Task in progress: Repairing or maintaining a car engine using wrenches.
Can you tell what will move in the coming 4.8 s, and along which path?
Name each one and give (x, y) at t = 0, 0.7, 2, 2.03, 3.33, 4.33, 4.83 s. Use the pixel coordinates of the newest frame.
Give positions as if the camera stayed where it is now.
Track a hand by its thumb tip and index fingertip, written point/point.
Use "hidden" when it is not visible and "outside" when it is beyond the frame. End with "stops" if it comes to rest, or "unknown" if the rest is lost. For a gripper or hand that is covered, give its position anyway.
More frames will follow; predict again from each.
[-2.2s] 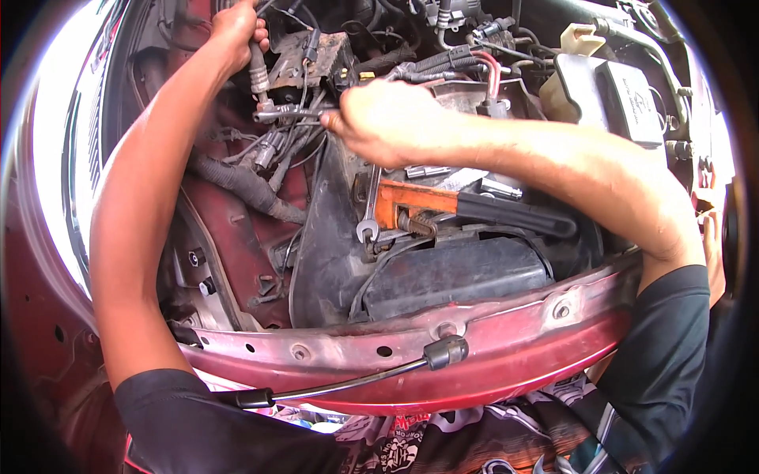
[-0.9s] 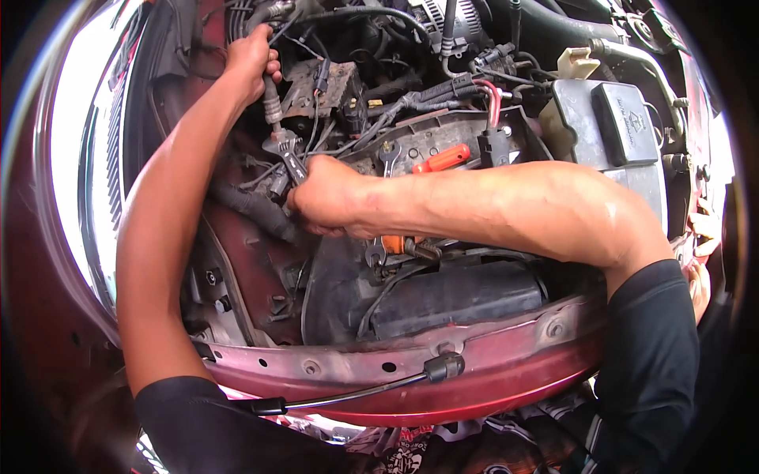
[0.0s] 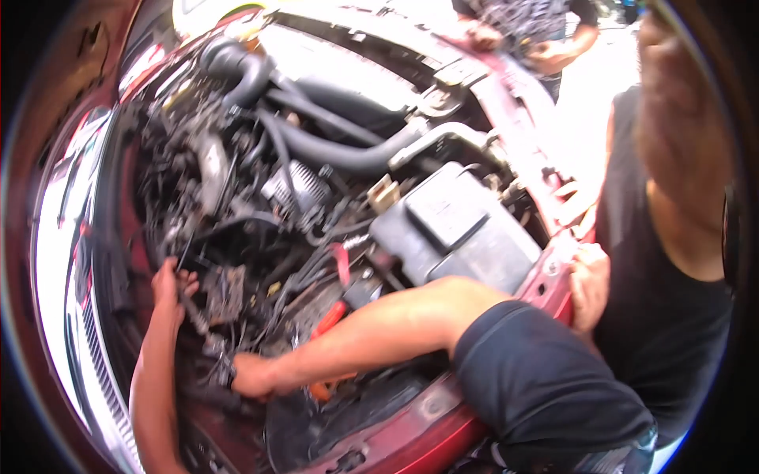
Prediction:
silver adjustable wrench: (225, 365) (227, 361) (223, 349) (227, 351) (241, 326) (242, 333) (232, 358)
left hand: (171, 260)/(177, 265) (170, 255)/(173, 263) (162, 245)/(168, 255) (164, 244)/(170, 254) (169, 248)/(172, 260) stops
right hand: (232, 387)/(236, 391) (237, 383)/(236, 376) (248, 381)/(258, 372) (250, 378)/(260, 368) (257, 327)/(265, 301) (254, 330)/(269, 320) (235, 361)/(247, 372)

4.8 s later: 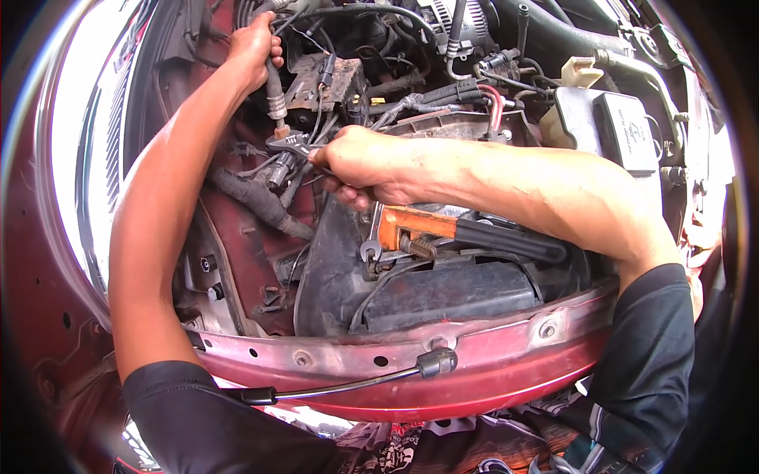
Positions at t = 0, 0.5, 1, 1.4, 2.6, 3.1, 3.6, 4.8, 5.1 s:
silver adjustable wrench: (306, 152) (286, 162) (307, 151) (323, 130) (327, 126) (325, 135) (292, 156) (285, 151) (295, 152)
right hand: (309, 158)/(318, 176) (273, 174)/(270, 186) (312, 191)/(321, 189) (369, 145)/(366, 133) (346, 132)/(376, 125) (330, 129)/(343, 148) (289, 161)/(293, 178) (275, 175)/(265, 185) (290, 196)/(298, 192)

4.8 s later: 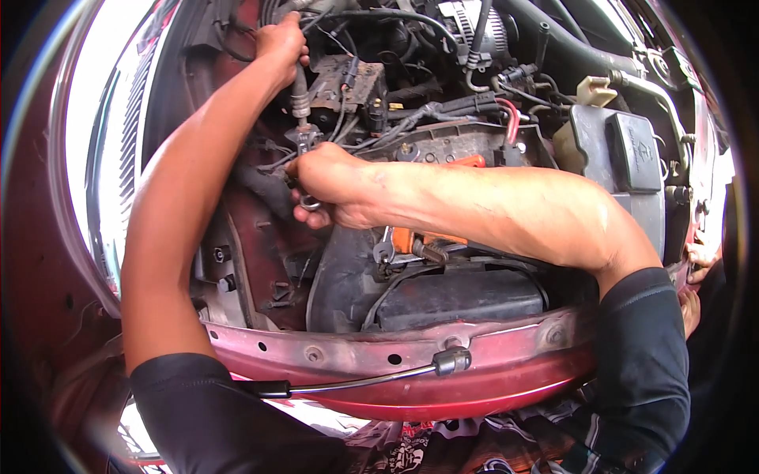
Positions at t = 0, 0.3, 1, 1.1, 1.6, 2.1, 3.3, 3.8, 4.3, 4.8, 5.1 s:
silver adjustable wrench: (305, 149) (316, 151) (346, 130) (350, 125) (350, 121) (351, 136) (309, 158) (313, 149) (316, 143) (347, 128) (360, 115)
right hand: (294, 172)/(282, 182) (308, 194)/(316, 191) (396, 131)/(401, 127) (399, 115)/(403, 108) (388, 123)/(397, 109) (370, 148)/(396, 140) (306, 167)/(305, 185) (320, 191)/(332, 199) (334, 207)/(339, 188) (390, 126)/(388, 119) (406, 110)/(402, 103)

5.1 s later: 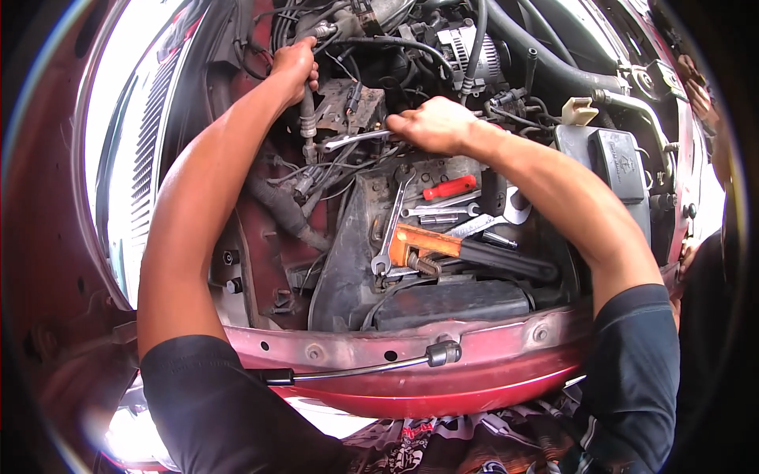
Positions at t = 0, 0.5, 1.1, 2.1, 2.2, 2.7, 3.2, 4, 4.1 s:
silver adjustable wrench: (362, 136) (334, 164) (309, 169) (311, 168) (311, 171) (316, 162) (353, 145) (349, 148) (348, 150)
right hand: (405, 133)/(401, 127) (358, 179)/(376, 165) (287, 192)/(304, 193) (302, 203)/(302, 205) (301, 197)/(303, 202) (330, 199)/(341, 210) (400, 143)/(399, 136) (371, 145)/(396, 141) (367, 148)/(394, 148)

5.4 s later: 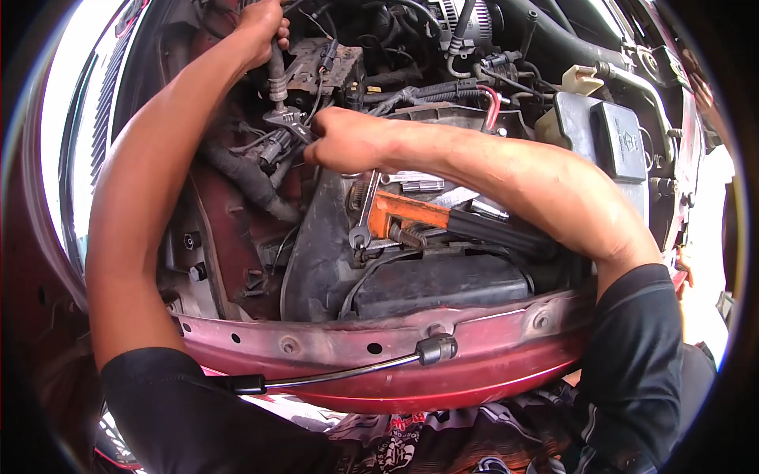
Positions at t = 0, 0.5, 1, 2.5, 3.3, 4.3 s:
silver adjustable wrench: (298, 128) (323, 104) (321, 111) (326, 111) (329, 104) (324, 119)
right hand: (315, 147)/(325, 150) (372, 95)/(370, 87) (352, 118)/(372, 106) (382, 121)/(387, 112) (372, 106)/(374, 93) (335, 127)/(372, 128)

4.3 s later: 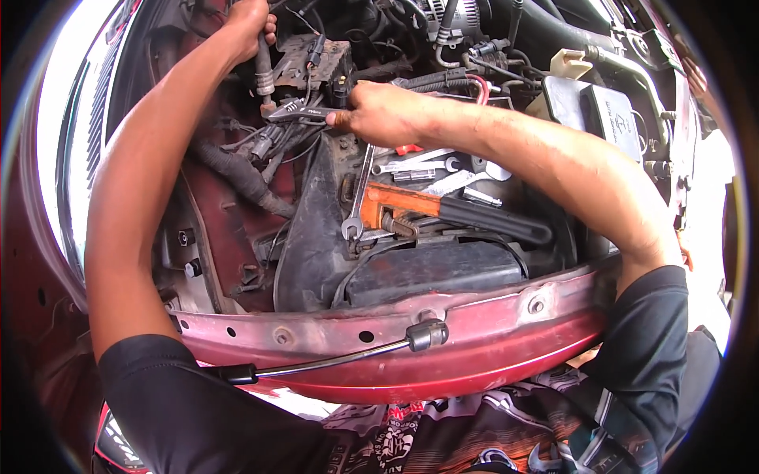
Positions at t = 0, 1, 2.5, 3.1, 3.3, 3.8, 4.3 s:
silver adjustable wrench: (311, 115) (291, 125) (282, 122) (286, 127) (305, 117) (313, 101) (315, 113)
right hand: (321, 121)/(359, 121) (320, 148)/(330, 147) (283, 134)/(289, 154) (284, 154)/(292, 161) (337, 133)/(336, 118) (373, 96)/(350, 84) (349, 126)/(359, 111)

